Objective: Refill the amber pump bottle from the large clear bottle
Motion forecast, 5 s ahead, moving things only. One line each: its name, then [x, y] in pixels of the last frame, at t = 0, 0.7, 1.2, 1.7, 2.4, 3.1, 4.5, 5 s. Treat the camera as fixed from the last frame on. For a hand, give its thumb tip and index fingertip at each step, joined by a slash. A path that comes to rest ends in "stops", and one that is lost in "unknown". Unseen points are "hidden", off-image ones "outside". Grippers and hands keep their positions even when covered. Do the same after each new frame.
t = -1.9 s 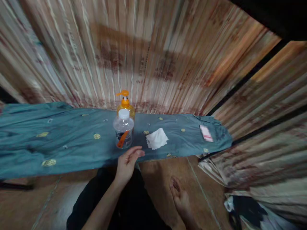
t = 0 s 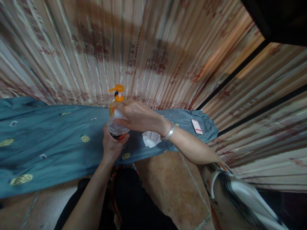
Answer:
white bottle cap: [118, 114] [120, 114] [121, 114] [120, 112] [172, 137] [173, 138] hidden hidden
amber bottle: [114, 109] [114, 109] [114, 109] [114, 109] [114, 109] [114, 109] hidden [142, 121]
orange pump head with tube: [119, 94] [119, 94] [119, 94] [119, 94] [119, 94] [119, 94] hidden [150, 100]
left hand: [128, 134]/[112, 124] [129, 135]/[114, 123] [128, 135]/[114, 123] [128, 135]/[113, 123] [128, 135]/[112, 123] [128, 136]/[106, 121] [124, 141]/[103, 126] [145, 146]/[137, 130]
right hand: [115, 119]/[115, 110] [119, 119]/[121, 115] [119, 121]/[118, 114] [122, 114]/[115, 113] [172, 138]/[172, 135] [171, 141]/[172, 136] unknown

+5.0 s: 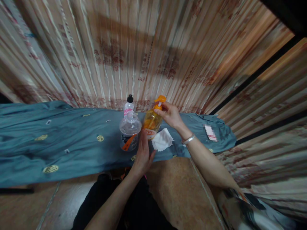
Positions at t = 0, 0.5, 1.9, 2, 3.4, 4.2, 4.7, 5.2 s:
amber bottle: [152, 123] [154, 129] stops
orange pump head with tube: [160, 103] [163, 112] [163, 114] stops
right hand: [151, 109]/[152, 107] [155, 121]/[157, 117] [155, 121]/[158, 116] [155, 120]/[159, 116] [154, 123]/[160, 115] [156, 123]/[156, 114] [153, 122]/[158, 114] [155, 124]/[156, 117]

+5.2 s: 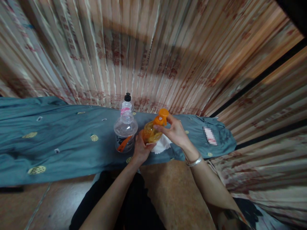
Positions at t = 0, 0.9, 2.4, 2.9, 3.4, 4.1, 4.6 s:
amber bottle: [152, 132] [153, 132] [151, 133] [153, 132] [155, 135] [158, 138] [163, 151]
orange pump head with tube: [162, 117] [215, 74] [178, 123] [172, 129] stops
right hand: [153, 125]/[155, 118] [200, 86]/[192, 84] [179, 123]/[176, 122] [171, 129]/[168, 128] [178, 128]/[172, 121] [169, 174]/[170, 161] [157, 167]/[164, 146]

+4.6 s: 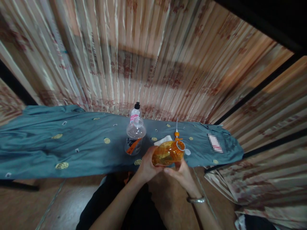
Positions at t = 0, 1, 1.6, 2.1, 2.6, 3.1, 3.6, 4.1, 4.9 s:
large clear bottle: [135, 137] [136, 133] [139, 133] [157, 133] [169, 129] [171, 134] [172, 135] [170, 140] [167, 140]
amber bottle: [168, 154] [107, 130] [107, 131] [127, 128] [146, 132] [148, 133] [151, 134] stops
left hand: [164, 166]/[159, 148] [126, 149]/[110, 141] [125, 146]/[110, 139] [130, 137]/[128, 133] [146, 141]/[141, 136] [147, 143]/[140, 137] [144, 148]/[134, 139] [176, 157]/[163, 141] [179, 157]/[168, 145]
right hand: [163, 168]/[169, 150] [126, 152]/[136, 137] [128, 148]/[137, 141] [145, 145]/[154, 140] [156, 140]/[165, 136] [159, 146]/[166, 142] [160, 148]/[168, 143] [161, 156]/[165, 145] [177, 147]/[169, 147]

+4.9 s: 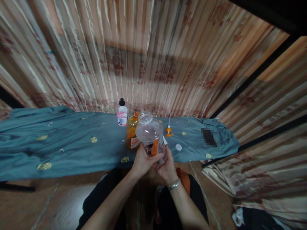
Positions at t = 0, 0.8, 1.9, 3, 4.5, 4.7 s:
large clear bottle: [151, 137] [172, 127] [158, 132] [119, 148] [115, 139] [119, 139]
amber bottle: [133, 131] [134, 128] [135, 129] [136, 128] [158, 129] [158, 130]
left hand: [163, 154]/[155, 141] [140, 137]/[131, 129] [139, 141]/[128, 130] [137, 170]/[133, 165] [130, 161]/[124, 155] [132, 161]/[126, 154]
right hand: [164, 143]/[156, 144] [184, 135]/[175, 135] [169, 137]/[160, 139] unknown

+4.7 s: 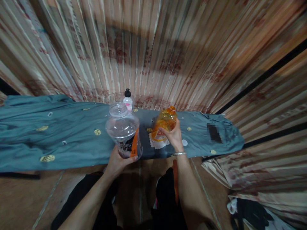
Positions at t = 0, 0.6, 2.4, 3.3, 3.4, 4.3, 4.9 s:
large clear bottle: [125, 133] [138, 134] [125, 124] [132, 128] [132, 128] [126, 127] [132, 124]
left hand: [139, 156]/[131, 148] [144, 159]/[137, 144] [107, 135]/[113, 133] [120, 135]/[119, 131] [118, 135]/[117, 132] [114, 137]/[106, 129] [118, 131]/[109, 124]
right hand: [157, 127]/[172, 117] [130, 155]/[149, 120] [156, 129]/[166, 120] [155, 127]/[166, 121] [155, 127]/[166, 120] [154, 129]/[165, 119] [158, 127]/[165, 120]

